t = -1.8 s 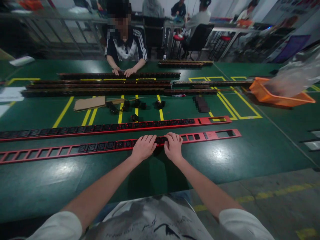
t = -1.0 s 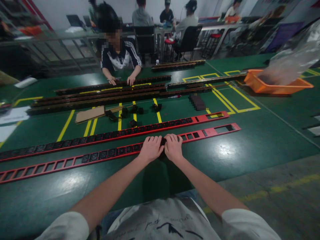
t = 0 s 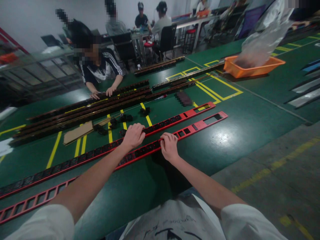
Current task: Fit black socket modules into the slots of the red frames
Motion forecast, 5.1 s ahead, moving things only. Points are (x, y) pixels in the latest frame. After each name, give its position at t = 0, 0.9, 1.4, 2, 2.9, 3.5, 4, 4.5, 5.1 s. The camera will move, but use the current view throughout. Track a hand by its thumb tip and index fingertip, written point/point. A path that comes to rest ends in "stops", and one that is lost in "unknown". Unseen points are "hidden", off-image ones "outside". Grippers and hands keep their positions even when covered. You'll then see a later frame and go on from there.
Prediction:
black socket module: (114, 124) (126, 120) (127, 119) (157, 135) (162, 140) (162, 141) (162, 141) (164, 140) (165, 138)
left hand: (144, 133)/(144, 130) (126, 125)/(125, 119) (128, 120)/(128, 115) (155, 137)/(159, 132) (161, 146)/(160, 141) (161, 145)/(160, 142) (161, 146)/(160, 141) (162, 145)/(160, 141) (162, 139)/(158, 137)
right hand: (163, 140)/(160, 138) (168, 138)/(164, 133) (168, 139)/(165, 134) (164, 143)/(158, 132) (167, 141)/(163, 134) (167, 144)/(161, 137) (167, 144)/(161, 138) (169, 141)/(165, 138) (168, 140)/(167, 138)

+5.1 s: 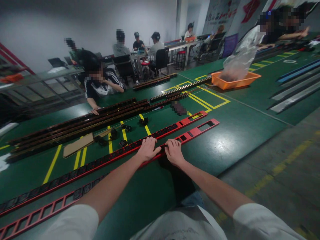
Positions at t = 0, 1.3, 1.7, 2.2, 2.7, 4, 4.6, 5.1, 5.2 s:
black socket module: (113, 135) hidden (114, 131) (126, 137) (163, 155) (165, 151) (168, 144) stops
right hand: (166, 147)/(165, 145) (166, 146)/(166, 139) (166, 147)/(165, 140) (173, 143)/(173, 137) (164, 158)/(163, 149) (166, 154)/(166, 152) (171, 145)/(171, 145) (169, 148)/(167, 148) (169, 148)/(167, 148)

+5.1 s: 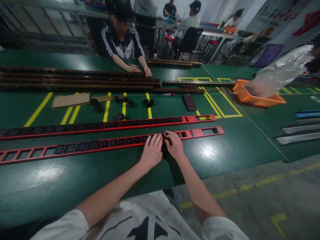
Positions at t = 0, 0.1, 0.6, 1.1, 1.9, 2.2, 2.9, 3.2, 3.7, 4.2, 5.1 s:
left hand: (160, 151)/(162, 138) (160, 151)/(162, 138) (160, 151)/(163, 138) (160, 151)/(162, 138) (160, 150)/(164, 138) (160, 150)/(164, 138) (160, 150)/(164, 138) (153, 144)/(150, 134) (149, 148)/(146, 139) (148, 148)/(147, 138) (125, 116)/(124, 110)
right hand: (167, 139)/(165, 138) (167, 139)/(164, 138) (167, 139)/(164, 138) (167, 139)/(163, 137) (169, 137)/(166, 134) (168, 137)/(166, 134) (166, 139)/(164, 132) (162, 140)/(163, 133) (161, 142)/(161, 135) (160, 145)/(161, 137) (176, 154)/(177, 146)

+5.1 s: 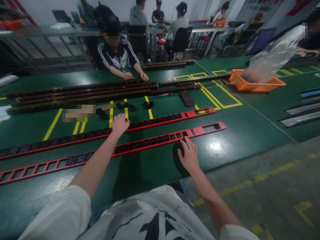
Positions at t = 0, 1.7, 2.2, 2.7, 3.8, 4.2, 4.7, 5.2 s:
black socket module: (131, 108) (131, 108) (131, 108) hidden (168, 154) (168, 151) (177, 138) (174, 137)
black socket module: (124, 120) (111, 119) hidden hidden hidden hidden hidden hidden
left hand: (128, 120)/(127, 115) (115, 110)/(107, 106) (123, 111)/(119, 105) unknown
right hand: (180, 149)/(180, 141) (181, 149)/(180, 142) (180, 149)/(180, 142) (181, 149)/(180, 141) (171, 158)/(170, 147) (170, 153)/(168, 145) (178, 140)/(178, 133) (175, 139)/(172, 132)

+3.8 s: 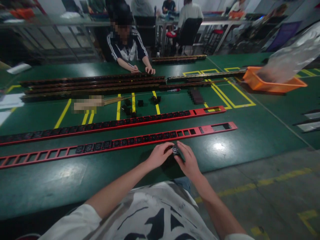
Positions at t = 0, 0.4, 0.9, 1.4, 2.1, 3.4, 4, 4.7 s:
black socket module: (175, 150) (175, 147) (185, 135) (182, 134) stops
left hand: (172, 150)/(175, 146) (170, 148)/(173, 142) (173, 150)/(174, 136) (174, 151)/(175, 136) (172, 150)/(175, 137) (172, 150)/(174, 138) (172, 148)/(175, 138) (157, 104)/(158, 97)
right hand: (177, 154)/(178, 143) (177, 150)/(176, 142) (185, 137)/(186, 130) (183, 136)/(180, 129) (183, 136)/(180, 135) (183, 137)/(180, 136) stops

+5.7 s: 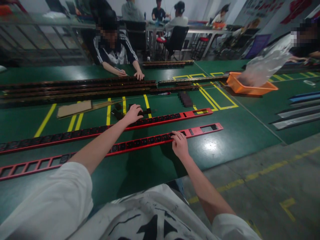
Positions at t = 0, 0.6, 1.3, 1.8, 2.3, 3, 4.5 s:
black socket module: (140, 113) (159, 139) (162, 150) (163, 148) (181, 136) (178, 135) (177, 135)
left hand: (142, 116)/(142, 113) (162, 143)/(162, 136) (160, 148)/(163, 147) (161, 149)/(163, 145) (163, 154)/(167, 152) stops
right hand: (175, 140)/(170, 139) (181, 147)/(178, 144) (163, 154)/(161, 145) (164, 152)/(163, 144) (179, 137)/(179, 131) (179, 138)/(177, 132) (179, 138)/(176, 132)

